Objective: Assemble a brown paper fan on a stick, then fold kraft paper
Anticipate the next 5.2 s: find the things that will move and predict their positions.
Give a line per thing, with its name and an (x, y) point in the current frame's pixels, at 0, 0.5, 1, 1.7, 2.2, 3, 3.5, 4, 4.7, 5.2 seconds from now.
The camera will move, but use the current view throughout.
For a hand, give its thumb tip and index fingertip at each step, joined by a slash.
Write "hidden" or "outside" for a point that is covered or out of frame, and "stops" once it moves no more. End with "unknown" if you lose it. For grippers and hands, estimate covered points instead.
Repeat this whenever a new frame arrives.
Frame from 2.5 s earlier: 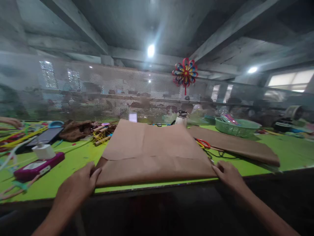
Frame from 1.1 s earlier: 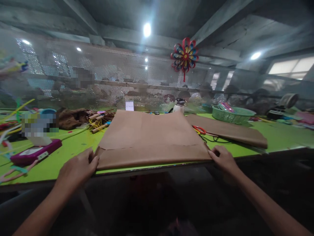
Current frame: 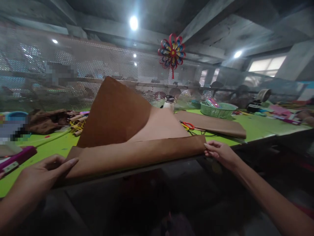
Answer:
large kraft paper sheet: (135, 134) (138, 135) (139, 135) (139, 135) (143, 139) (144, 139) (142, 131) (144, 138) (141, 133) (146, 138)
right hand: (205, 146)/(207, 147) (200, 146)/(204, 150) (198, 146)/(200, 149) (198, 148)/(200, 151) (197, 150)/(199, 151) (197, 146)/(198, 147) (196, 141)/(196, 143) (193, 143)/(187, 137) (153, 143)/(150, 144) (143, 147)/(146, 149)

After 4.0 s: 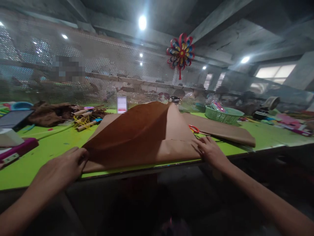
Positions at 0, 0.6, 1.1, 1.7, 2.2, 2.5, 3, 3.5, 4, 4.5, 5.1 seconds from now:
right hand: (198, 147)/(192, 141) (158, 144)/(154, 144) (146, 148)/(149, 150) (152, 151)/(153, 153) (152, 151)/(152, 152) (152, 153)/(145, 151) (143, 161)/(147, 162) (138, 181)/(142, 160) (156, 177)/(150, 158) (178, 171)/(168, 156) (169, 174)/(162, 158)

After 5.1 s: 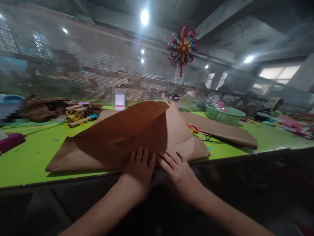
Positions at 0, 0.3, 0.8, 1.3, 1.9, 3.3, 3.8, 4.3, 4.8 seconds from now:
large kraft paper sheet: (142, 139) (142, 140) (142, 139) (142, 140) (139, 137) (140, 141) (141, 147) (135, 146) (133, 148)
right hand: (165, 176)/(158, 159) (174, 176)/(169, 155) (174, 182)/(172, 155) (206, 169)/(206, 151) (201, 171)/(203, 156) (166, 166)/(161, 154) (169, 166)/(162, 155) (132, 165)/(126, 156) (89, 151)/(86, 150)

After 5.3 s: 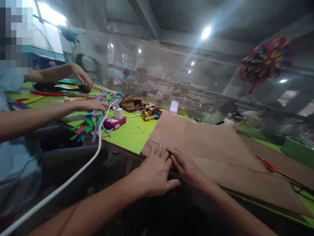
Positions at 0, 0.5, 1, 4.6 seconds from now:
large kraft paper sheet: (206, 156) (211, 154) (210, 152) (189, 141)
left hand: (182, 184)/(175, 156) (174, 182)/(166, 151) (171, 177)/(163, 151) (222, 162)/(216, 167)
right hand: (173, 159)/(166, 150) (172, 157)/(165, 153) (167, 165)/(160, 154) (280, 199)/(277, 198)

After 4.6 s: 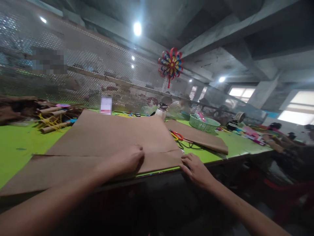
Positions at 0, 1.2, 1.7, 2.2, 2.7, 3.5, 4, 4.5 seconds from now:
large kraft paper sheet: (113, 147) (117, 147) (118, 147) (120, 146) (117, 144) (116, 141) (114, 145) (116, 143)
red utility knife: hidden hidden hidden hidden hidden (167, 146) (183, 148) (200, 150)
left hand: (144, 157)/(141, 163) (151, 154)/(149, 156) (151, 154)/(149, 155) (151, 153)/(148, 156) (148, 141)/(145, 147) (145, 137)/(141, 142) (147, 140)/(144, 145) (154, 152)/(152, 154)
right hand: (180, 165)/(180, 164) (183, 140)/(185, 138) (190, 136)/(191, 135) unknown

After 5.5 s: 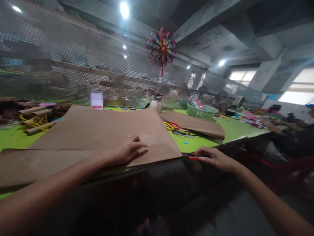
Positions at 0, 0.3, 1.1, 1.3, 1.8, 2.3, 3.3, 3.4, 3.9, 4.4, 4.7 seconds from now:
red utility knife: (193, 157) (195, 157) (195, 159) (199, 161) (195, 161) (196, 159) (194, 162) (197, 164) (191, 165) (185, 166) (180, 166)
left hand: (145, 151)/(149, 150) (165, 157)/(168, 157) (164, 155)/(167, 152) (164, 155)/(168, 152) stops
right hand: (200, 158)/(195, 155) (197, 161)/(191, 154) (200, 162)/(192, 155) (204, 165)/(197, 158) (200, 164)/(192, 157) (200, 163)/(193, 156) (200, 167)/(192, 159) (201, 169)/(194, 161) (197, 170)/(190, 162) (191, 172)/(184, 163) (185, 171)/(178, 163)

